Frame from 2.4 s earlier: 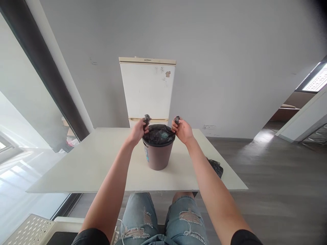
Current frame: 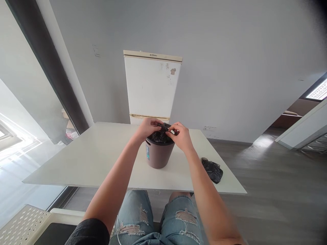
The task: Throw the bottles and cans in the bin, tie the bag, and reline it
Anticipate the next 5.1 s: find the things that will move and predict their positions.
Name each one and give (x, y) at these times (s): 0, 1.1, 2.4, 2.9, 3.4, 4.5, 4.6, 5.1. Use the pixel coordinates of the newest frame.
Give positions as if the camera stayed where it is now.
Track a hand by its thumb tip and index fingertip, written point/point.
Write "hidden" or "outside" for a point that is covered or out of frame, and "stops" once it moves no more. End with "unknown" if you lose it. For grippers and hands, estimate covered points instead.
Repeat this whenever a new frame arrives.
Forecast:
filled black trash bag: (160, 135) (162, 133) (196, 104) (268, 162) (274, 182) (214, 158) (212, 158) (209, 160)
empty black bin liner: (213, 170) (213, 170) (213, 170) (213, 170) (212, 167) (152, 167) stops
left hand: (162, 129)/(164, 125) (155, 126)/(151, 126) (141, 153)/(145, 152) (140, 164)/(145, 161) (203, 176)/(209, 167) (137, 166)/(136, 170) (137, 166)/(136, 169) (139, 161)/(133, 168)
right hand: (167, 132)/(169, 133) (180, 134)/(183, 138) (228, 94)/(225, 87) outside outside/(314, 182) (232, 160)/(235, 160) (229, 161)/(232, 161) (230, 166)/(229, 166)

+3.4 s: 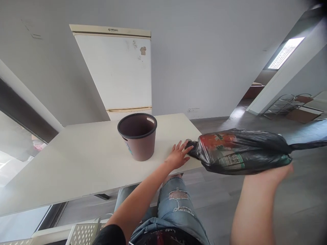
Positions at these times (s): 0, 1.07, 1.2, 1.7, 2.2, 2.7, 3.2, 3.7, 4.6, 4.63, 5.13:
filled black trash bag: (243, 152) (194, 140) (193, 141) (190, 142) (183, 146) stops
empty black bin liner: (193, 149) (132, 165) (132, 165) (130, 164) (120, 180) (137, 165) (111, 171) (116, 175) (115, 205) (117, 203) (114, 190)
left hand: (188, 158)/(192, 148) (122, 165)/(121, 169) (121, 165)/(121, 169) (121, 161)/(116, 169) (114, 160)/(119, 164) (124, 156)/(132, 154) (128, 155)/(124, 169) (111, 151)/(114, 162) (121, 180)/(125, 178) (122, 179)/(124, 179) (112, 175)/(116, 170)
right hand: (282, 149)/(272, 143) (211, 137)/(213, 136) (209, 138)/(211, 137) (210, 143)/(209, 143) (184, 156)/(184, 152) (161, 155)/(157, 155) (154, 158)/(155, 146) (162, 145)/(161, 146) (156, 161)/(163, 167) (157, 156)/(163, 163) (167, 153)/(165, 147)

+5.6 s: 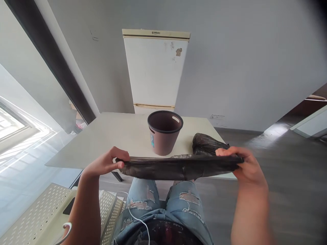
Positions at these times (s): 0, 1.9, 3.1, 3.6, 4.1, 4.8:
empty black bin liner: (176, 167) (190, 158) (159, 141) (160, 137) (164, 135) (164, 137)
left hand: (130, 160)/(126, 165) (195, 201)/(205, 199) (140, 150)/(140, 137) (136, 139)/(134, 131) (143, 141)/(144, 138) (150, 145)/(146, 135)

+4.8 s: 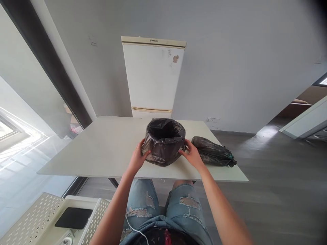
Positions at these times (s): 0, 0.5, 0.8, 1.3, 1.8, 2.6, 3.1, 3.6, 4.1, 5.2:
mauve plastic waste bin: (165, 144) (165, 144) (164, 138) (185, 123) (199, 124) (202, 124) stops
filled black trash bag: (213, 152) (213, 152) (213, 152) (213, 152) (213, 152) (188, 143) (174, 133) (167, 133) (169, 133) (164, 137)
empty black bin liner: (165, 142) (162, 141) (161, 134) (185, 118) (198, 119) (203, 120) stops
left hand: (150, 149)/(145, 139) (134, 154)/(133, 149) (136, 153)/(132, 149) (136, 153)/(132, 149) (136, 153)/(132, 149) (136, 154)/(134, 149) (155, 146)/(158, 139) (155, 147)/(157, 147) (148, 144)/(151, 142) (149, 145)/(152, 143)
right hand: (178, 150)/(180, 139) (170, 152)/(169, 139) (170, 140)/(167, 134) (189, 121)/(191, 117) (201, 121)/(208, 109) (187, 157)/(186, 151) (168, 148)/(168, 148) (168, 147)/(168, 145) (180, 138)/(178, 139) (178, 141)/(177, 141)

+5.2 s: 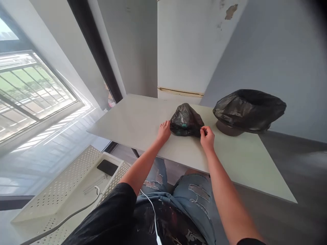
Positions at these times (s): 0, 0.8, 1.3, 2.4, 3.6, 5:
left hand: (168, 127)/(171, 126) (156, 122)/(158, 120) (159, 123)/(161, 121) (174, 127)/(173, 127) (170, 122)/(173, 123) (173, 125)/(174, 128)
right hand: (201, 129)/(201, 129) (215, 130)/(213, 129) (197, 134)/(195, 132) (189, 134)/(182, 127) (190, 135)/(189, 134) (183, 139)/(185, 131)

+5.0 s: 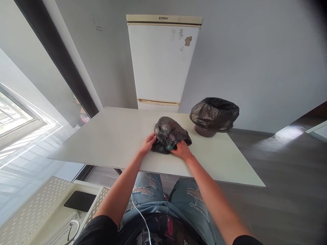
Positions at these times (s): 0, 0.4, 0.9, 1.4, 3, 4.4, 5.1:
clear bottle with teal cap: (169, 144) (172, 144) (176, 142) (181, 140) (123, 133) (115, 120) (115, 120)
left hand: (157, 136)/(159, 138) (156, 135)/(158, 137) (157, 135)/(159, 137) (154, 133)/(155, 136) (154, 136)/(156, 137) (162, 142)/(162, 141) (152, 133)/(154, 134)
right hand: (169, 148)/(169, 140) (170, 147)/(172, 140) (173, 146)/(175, 138) (178, 140)/(179, 137) (122, 137)/(127, 126) (153, 148)/(150, 149) (171, 147)/(162, 141)

